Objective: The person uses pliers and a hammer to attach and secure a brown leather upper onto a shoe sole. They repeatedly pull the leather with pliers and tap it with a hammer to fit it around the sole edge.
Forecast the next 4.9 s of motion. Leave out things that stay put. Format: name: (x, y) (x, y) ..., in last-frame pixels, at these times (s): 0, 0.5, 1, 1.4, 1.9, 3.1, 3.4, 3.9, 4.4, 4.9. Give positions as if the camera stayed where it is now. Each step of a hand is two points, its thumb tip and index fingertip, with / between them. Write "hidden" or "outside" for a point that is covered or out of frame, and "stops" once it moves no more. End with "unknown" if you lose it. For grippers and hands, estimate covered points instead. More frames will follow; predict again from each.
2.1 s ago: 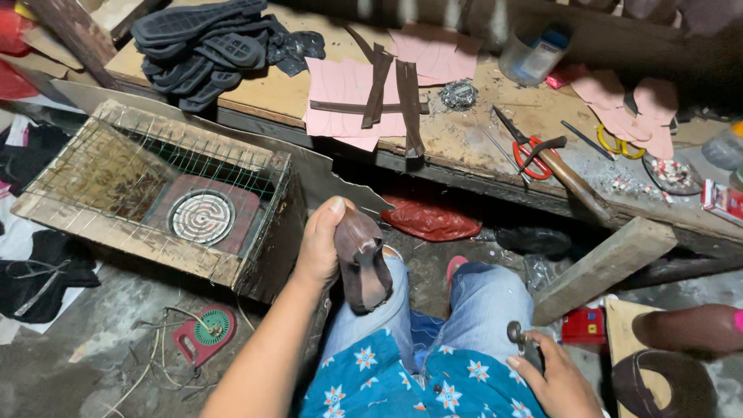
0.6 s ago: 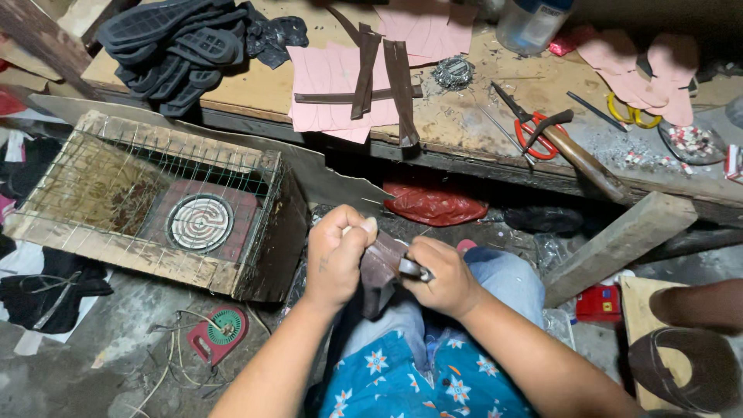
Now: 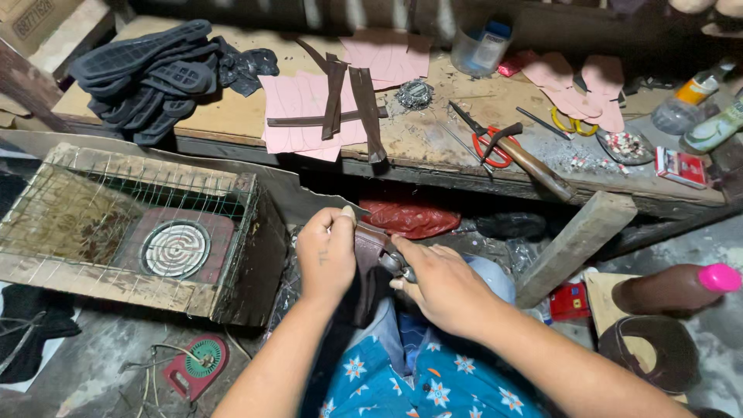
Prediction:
brown leather shoe on a last: (368, 267) (377, 272) (346, 257) (358, 285) (343, 262) (360, 288) (369, 298) (393, 309) (374, 318) (375, 309)
metal pliers with grey handles: (402, 271) (414, 263) (407, 300) (411, 322) (375, 289) (402, 339) (481, 356) (502, 354) (502, 354) hidden
left hand: (345, 211)/(350, 224) (362, 215)/(358, 236) (329, 206)/(332, 225) (351, 250)/(346, 261) (322, 227)/(325, 244) (330, 238)/(354, 237) (337, 250)/(368, 243) (387, 276)/(383, 250) (403, 357)/(378, 308) (370, 288)/(360, 271)
right hand: (396, 289)/(399, 238) (412, 267)/(416, 253) (397, 318)/(380, 297) (407, 318)/(371, 322) (354, 295)/(354, 272) (405, 360)/(396, 342) (482, 377)/(470, 331) (407, 336)/(411, 286) (410, 369)/(409, 334) (400, 314)/(396, 289)

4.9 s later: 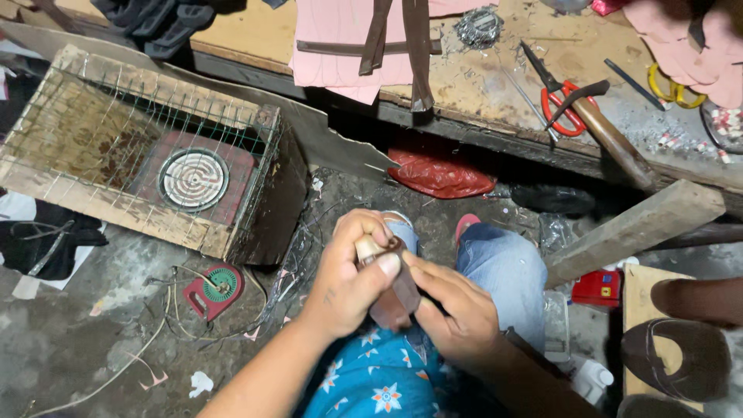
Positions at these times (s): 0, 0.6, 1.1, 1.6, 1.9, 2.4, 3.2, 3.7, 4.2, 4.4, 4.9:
brown leather shoe on a last: (394, 288) (361, 207) (377, 227) (408, 245) (402, 239) (360, 228) (373, 236) (387, 250) (376, 238) (375, 241) (386, 248)
metal pliers with grey handles: hidden hidden (488, 308) (428, 263) (423, 262) (386, 252) (399, 278) (417, 268) (402, 253) (401, 260) (400, 266)
left hand: (391, 267)/(383, 245) (319, 134)/(347, 139) (363, 184)/(360, 190) (397, 213)/(389, 210) (392, 213)/(384, 210) (364, 242)/(366, 193) (370, 256)/(378, 210) (390, 267)/(396, 220) (375, 252)/(384, 215) (376, 254)/(382, 220) (378, 264)/(379, 227)
right hand: (419, 294)/(419, 269) (468, 325)/(480, 281) (469, 316)/(472, 303) (432, 289)/(436, 254) (434, 285)/(446, 270) (392, 265)/(400, 245) (392, 301)/(387, 284) (427, 294)/(425, 257) (403, 266)/(413, 253) (409, 277)/(422, 262) (410, 286)/(420, 265)

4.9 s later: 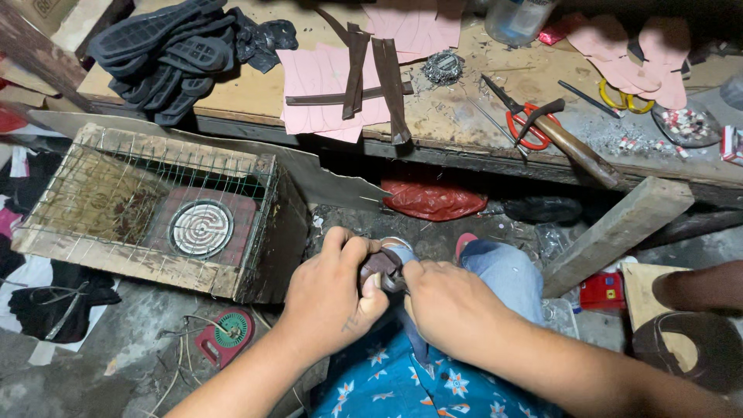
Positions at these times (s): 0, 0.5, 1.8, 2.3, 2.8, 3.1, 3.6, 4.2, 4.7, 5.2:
brown leather shoe on a last: (382, 266) (377, 266) (369, 272) (363, 272) (360, 274) (365, 276) (360, 277) (348, 273) (353, 269) (353, 269)
metal pliers with grey handles: (397, 282) (389, 285) (375, 298) (364, 300) (370, 302) (368, 308) (368, 312) (365, 337) (360, 325) (375, 313)
left hand: (376, 281)/(373, 247) (370, 283)/(370, 251) (358, 287)/(354, 259) (346, 287)/(339, 260) (342, 292)/(339, 261) (354, 296)/(343, 264) (342, 298)/(333, 262) (321, 271)/(316, 249) (332, 280)/(329, 256) (333, 282)/(328, 258)
right hand: (411, 301)/(418, 281) (401, 303)/(412, 291) (381, 309)/(396, 303) (367, 321)/(383, 309) (366, 325)/(373, 309) (373, 326)/(385, 315) (365, 332)/(372, 318) (350, 342)/(348, 328) (356, 324)/(341, 329) (348, 318)/(352, 324)

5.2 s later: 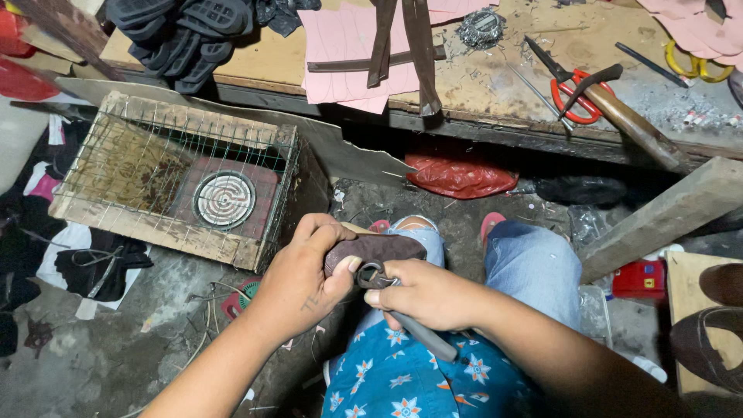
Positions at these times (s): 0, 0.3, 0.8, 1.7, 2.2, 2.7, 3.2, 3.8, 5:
brown leather shoe on a last: (374, 251) (372, 255) (366, 258) (368, 259) (453, 267) (459, 264) (461, 259) (464, 261) (468, 265)
metal pliers with grey handles: (395, 300) (366, 284) (365, 315) (450, 291) (499, 348) (508, 354) stops
wooden-handled hammer: (633, 122) (633, 122) (633, 122) (633, 122) (633, 122) (617, 112) (504, 260) (545, 312) (488, 285)
left hand: (353, 263)/(348, 238) (351, 270)/(341, 244) (336, 274)/(325, 243) (329, 262)/(318, 244) (409, 266)/(401, 248) (417, 294)/(409, 231) (425, 285)/(424, 234) (427, 285)/(426, 237) (431, 284)/(430, 237)
right hand: (366, 300)/(371, 306) (358, 297)/(377, 286) (352, 306)/(341, 327) (424, 281)/(440, 270) (511, 353)/(516, 327) (608, 144)/(644, 121) (514, 295)/(513, 279) (491, 313)/(495, 295) (491, 318)/(503, 303)

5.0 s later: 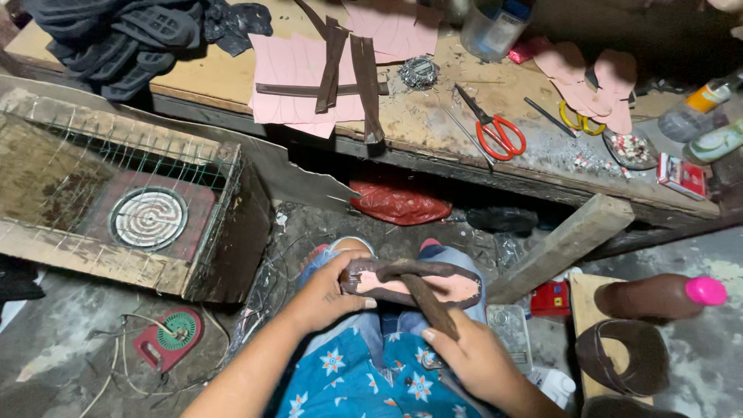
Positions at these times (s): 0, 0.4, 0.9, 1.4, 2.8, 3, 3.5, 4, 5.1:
brown leather shoe on a last: (410, 283) (423, 290) (364, 318) (389, 307) (414, 315) (409, 318) (420, 308) (425, 304) (425, 303)
metal pliers with grey handles: (447, 370) (447, 370) (447, 370) (447, 370) (466, 310) (457, 301) (450, 290) (455, 293) (454, 299)
wooden-handled hammer: (428, 302) (497, 280) (519, 147) (527, 153) stops
left hand: (375, 304)/(374, 257) (385, 308)/(394, 262) (336, 309)/(361, 262) (392, 300)/(395, 226) (433, 286)/(442, 251) (434, 290)/(443, 253) (437, 290)/(440, 250) (439, 293)/(446, 253) (441, 292)/(448, 263)
right hand: (431, 335)/(442, 320) (492, 301)/(502, 258) (519, 166)/(527, 133) (408, 277)/(407, 243) (465, 324)/(472, 291) (457, 318)/(467, 285) (468, 310)/(467, 304) (476, 306)/(474, 280) (454, 323)/(455, 301)

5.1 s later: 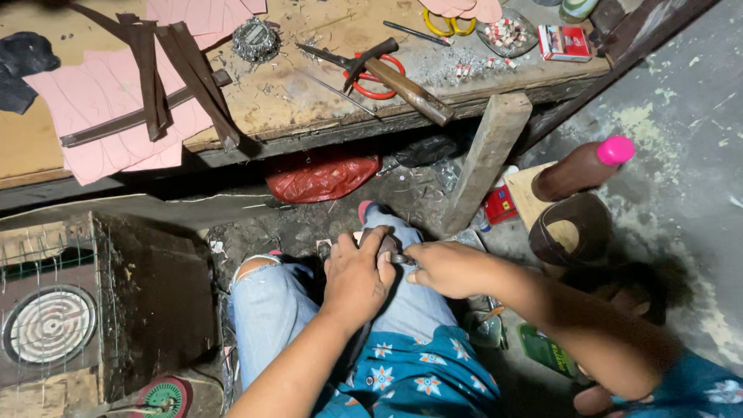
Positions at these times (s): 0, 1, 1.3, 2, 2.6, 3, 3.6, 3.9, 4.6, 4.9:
brown leather shoe on a last: (377, 279) (377, 283) (383, 274) (375, 290) (366, 305) (376, 274) (326, 277) stops
metal pliers with grey handles: (404, 260) (399, 261) (408, 262) (405, 267) (403, 270) (418, 354) (427, 349) stops
wooden-handled hammer: (406, 88) (406, 88) (406, 88) (406, 88) (406, 88) (406, 88) (406, 88) (405, 86) (450, 259) (421, 261)
left hand: (388, 261)/(384, 230) (387, 257)/(386, 230) (395, 264)/(390, 235) (392, 265)/(388, 238) (385, 258)/(383, 237) (392, 293)/(358, 240) (357, 291)/(363, 229) (372, 292)/(366, 237) (377, 288)/(356, 240) (378, 287)/(355, 246)
right hand: (414, 281)/(410, 258) (418, 266)/(419, 262) (420, 279)/(424, 266) (411, 280)/(421, 266) (398, 294)/(420, 286) (424, 381)/(415, 336) (439, 221)/(439, 212) (420, 125)/(437, 90) (445, 273)/(442, 270) (434, 280)/(453, 259)

